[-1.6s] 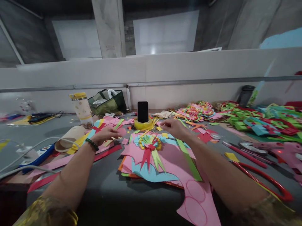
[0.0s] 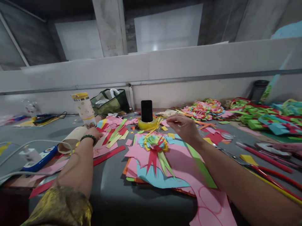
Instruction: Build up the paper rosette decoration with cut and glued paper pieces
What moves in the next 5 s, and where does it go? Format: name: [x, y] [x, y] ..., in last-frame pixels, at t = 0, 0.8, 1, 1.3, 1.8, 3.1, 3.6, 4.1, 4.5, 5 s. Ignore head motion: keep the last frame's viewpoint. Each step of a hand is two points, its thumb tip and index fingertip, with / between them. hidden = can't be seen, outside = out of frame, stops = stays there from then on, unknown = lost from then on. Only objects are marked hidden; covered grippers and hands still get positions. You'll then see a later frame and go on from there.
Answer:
small pink paper circle: [167, 121] [168, 121] [165, 123] [154, 130] [157, 133] [157, 134] [155, 132] [157, 135] stops
left hand: [105, 133]/[103, 131] [104, 122]/[103, 122] [112, 115]/[112, 115] [152, 130]/[150, 131] [157, 134]/[156, 135] [159, 134]/[155, 134] [155, 132]/[150, 135] [160, 135]/[156, 139] [158, 135]/[154, 137] [159, 136]/[158, 138]
right hand: [166, 122]/[165, 123] [170, 120]/[171, 115] [166, 122]/[167, 118] [160, 129]/[160, 123] [159, 131]/[160, 126] [158, 133]/[159, 133] [163, 131]/[159, 129] [158, 134]/[159, 129] [161, 136]/[157, 128] [156, 136]/[155, 137]

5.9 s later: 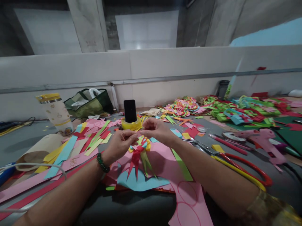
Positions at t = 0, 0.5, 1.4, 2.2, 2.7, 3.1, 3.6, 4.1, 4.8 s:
left hand: [140, 135]/[142, 138] [141, 134]/[138, 140] [138, 137]/[137, 139] [137, 134]/[135, 133] [134, 137]/[134, 132] [136, 133]/[137, 133] [140, 135]/[140, 133] [139, 133]/[141, 131] [141, 136]/[135, 127]
right hand: [139, 133]/[144, 127] [138, 132]/[145, 130] [138, 138]/[136, 144] [138, 135]/[133, 136] [138, 135]/[132, 138] [138, 136]/[134, 137] [137, 132]/[138, 136] [138, 131]/[139, 135] [137, 133]/[141, 135]

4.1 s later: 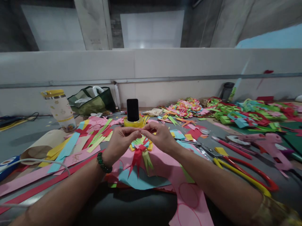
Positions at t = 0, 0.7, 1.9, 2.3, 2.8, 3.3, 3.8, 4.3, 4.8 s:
left hand: [142, 132]/[144, 131] [144, 135]/[139, 126] [144, 131]/[145, 134] [145, 133]/[144, 135] [144, 134]/[143, 138] [143, 132]/[141, 136] [144, 134]/[142, 139] [145, 134]/[150, 138] [145, 133]/[144, 136]
right hand: [141, 131]/[142, 134] [140, 132]/[144, 135] [143, 129]/[147, 124] [142, 130]/[145, 125] [142, 131]/[141, 133] [142, 132]/[141, 130] [142, 130]/[144, 135] [147, 133]/[148, 137] [142, 131]/[150, 137]

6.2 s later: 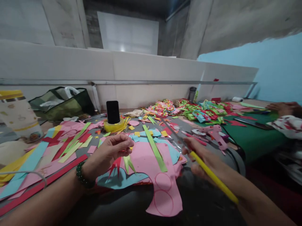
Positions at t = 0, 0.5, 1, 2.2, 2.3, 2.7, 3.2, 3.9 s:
large scissors with yellow and red handles: [190, 151] [160, 164] [162, 163] [170, 155] [172, 160] [168, 171] stops
left hand: [133, 141]/[131, 143] [133, 145]/[133, 145] [134, 145]/[134, 147] [131, 145]/[130, 145] [130, 142]/[129, 143] [131, 145]/[129, 145] stops
right hand: [184, 164]/[178, 140] [165, 171]/[155, 154] [163, 169]/[158, 157] [163, 166]/[161, 152] [172, 171]/[167, 157] [163, 183]/[165, 177] [164, 182]/[166, 178] [159, 188]/[171, 178]

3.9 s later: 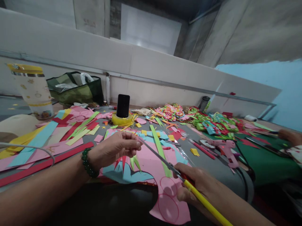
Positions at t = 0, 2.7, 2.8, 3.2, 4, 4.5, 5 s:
small pink paper circle: [140, 141] [140, 147] [140, 147] [147, 152] [145, 158] [143, 143] [142, 141]
large scissors with yellow and red handles: [182, 178] hidden [197, 178] [174, 150] [161, 148] [174, 153] [182, 175]
left hand: [143, 145]/[140, 144] [143, 149]/[138, 153] [143, 150]/[138, 153] [148, 156]/[147, 156] [148, 166]/[143, 168] [145, 143]/[141, 146] [145, 142]/[142, 146]

